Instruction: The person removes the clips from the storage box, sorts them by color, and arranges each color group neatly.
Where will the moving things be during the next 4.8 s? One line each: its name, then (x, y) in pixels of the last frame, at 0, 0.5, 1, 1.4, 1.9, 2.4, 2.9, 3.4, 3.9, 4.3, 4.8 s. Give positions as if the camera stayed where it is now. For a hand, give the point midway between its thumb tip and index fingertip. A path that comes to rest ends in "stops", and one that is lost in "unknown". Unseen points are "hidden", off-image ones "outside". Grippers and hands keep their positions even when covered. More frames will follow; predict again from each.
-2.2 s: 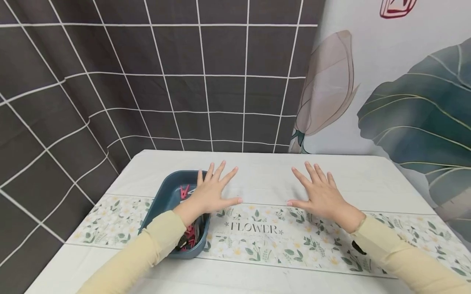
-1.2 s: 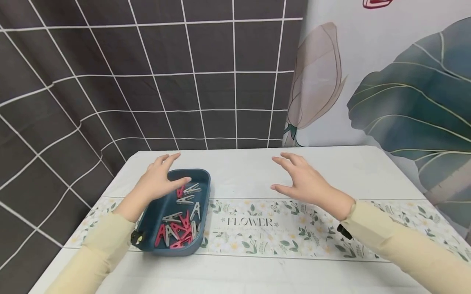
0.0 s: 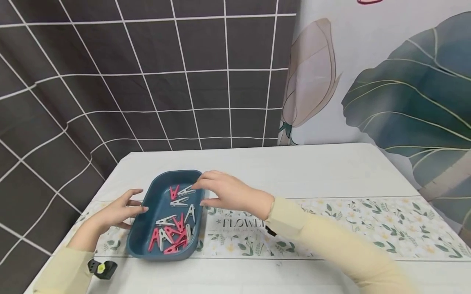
blue storage box: (169, 215) (169, 215) (169, 215) (169, 214) (170, 216) (174, 217) (177, 216) stops
white clip: (188, 234) (188, 234) (188, 234) (188, 234) (188, 234) (188, 234) (197, 241) (190, 237) (187, 220) (200, 202) (225, 181)
left hand: (145, 200) (146, 209) (144, 211) (145, 210) (147, 211) (150, 211) (151, 212) (152, 208) (152, 207) (155, 205) (156, 207)
right hand: (198, 198) (175, 225) (174, 241) (179, 244) (188, 242) (193, 240) (198, 238) (193, 236) (195, 222) (207, 206) (231, 184)

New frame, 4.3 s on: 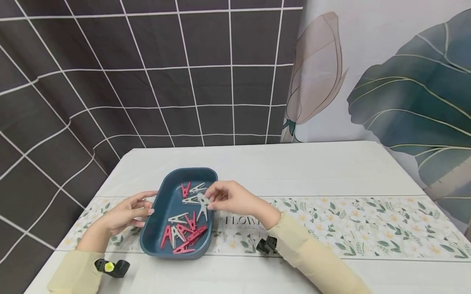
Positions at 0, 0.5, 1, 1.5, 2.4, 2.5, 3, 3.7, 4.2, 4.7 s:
white clip: (203, 200) (228, 178) (240, 185) (240, 189) stops
right hand: (209, 203) (233, 182) (245, 187) (245, 191) (230, 181) (223, 182) (201, 200) (200, 210) (199, 210) (197, 205)

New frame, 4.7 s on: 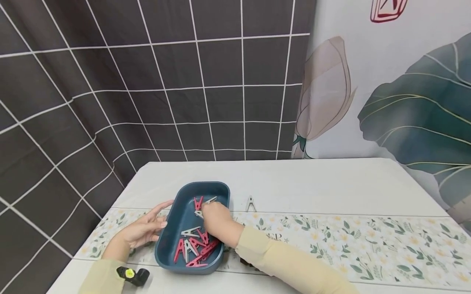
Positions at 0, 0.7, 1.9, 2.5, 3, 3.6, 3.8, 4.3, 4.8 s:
white clip: hidden (206, 200) (260, 196) (267, 202) stops
right hand: (208, 217) (207, 201) (263, 189) (269, 197) (269, 198) (263, 193) (253, 194) (222, 195) (199, 205)

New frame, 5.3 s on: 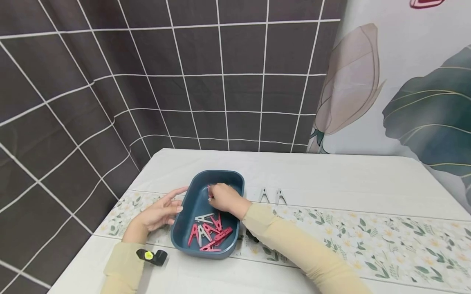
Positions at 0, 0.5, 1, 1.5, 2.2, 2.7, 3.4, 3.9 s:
white clip: (214, 203) (211, 202) (211, 200) (209, 194) (237, 186) (267, 186) (290, 191) (300, 196)
right hand: (213, 202) (218, 205) (214, 203) (210, 194) (240, 186) (271, 186) (293, 188) (303, 193)

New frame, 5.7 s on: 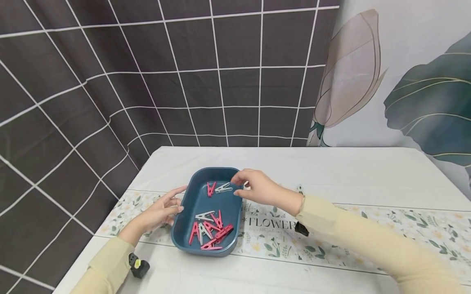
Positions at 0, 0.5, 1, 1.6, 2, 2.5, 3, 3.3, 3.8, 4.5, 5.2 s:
red clip: (224, 232) (224, 232) (222, 233) (220, 231) (217, 225) (220, 210) (236, 196) (250, 199) (262, 209) (263, 219) (262, 221)
right hand: (236, 191) (227, 227) (232, 231) (231, 230) (224, 223) (225, 208) (241, 194) (255, 197) (268, 210) (265, 218) (265, 217)

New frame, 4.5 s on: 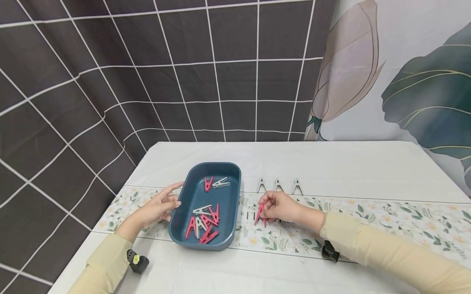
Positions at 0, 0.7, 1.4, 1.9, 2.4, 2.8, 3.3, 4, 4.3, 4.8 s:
red clip: (208, 236) (208, 236) (208, 236) (208, 236) (208, 236) (203, 240) (202, 238) (201, 223) (202, 214) (217, 196)
right hand: (263, 212) (263, 212) (242, 201) (204, 227) (204, 244) (205, 244) (204, 238) (203, 222) (204, 216) (216, 199)

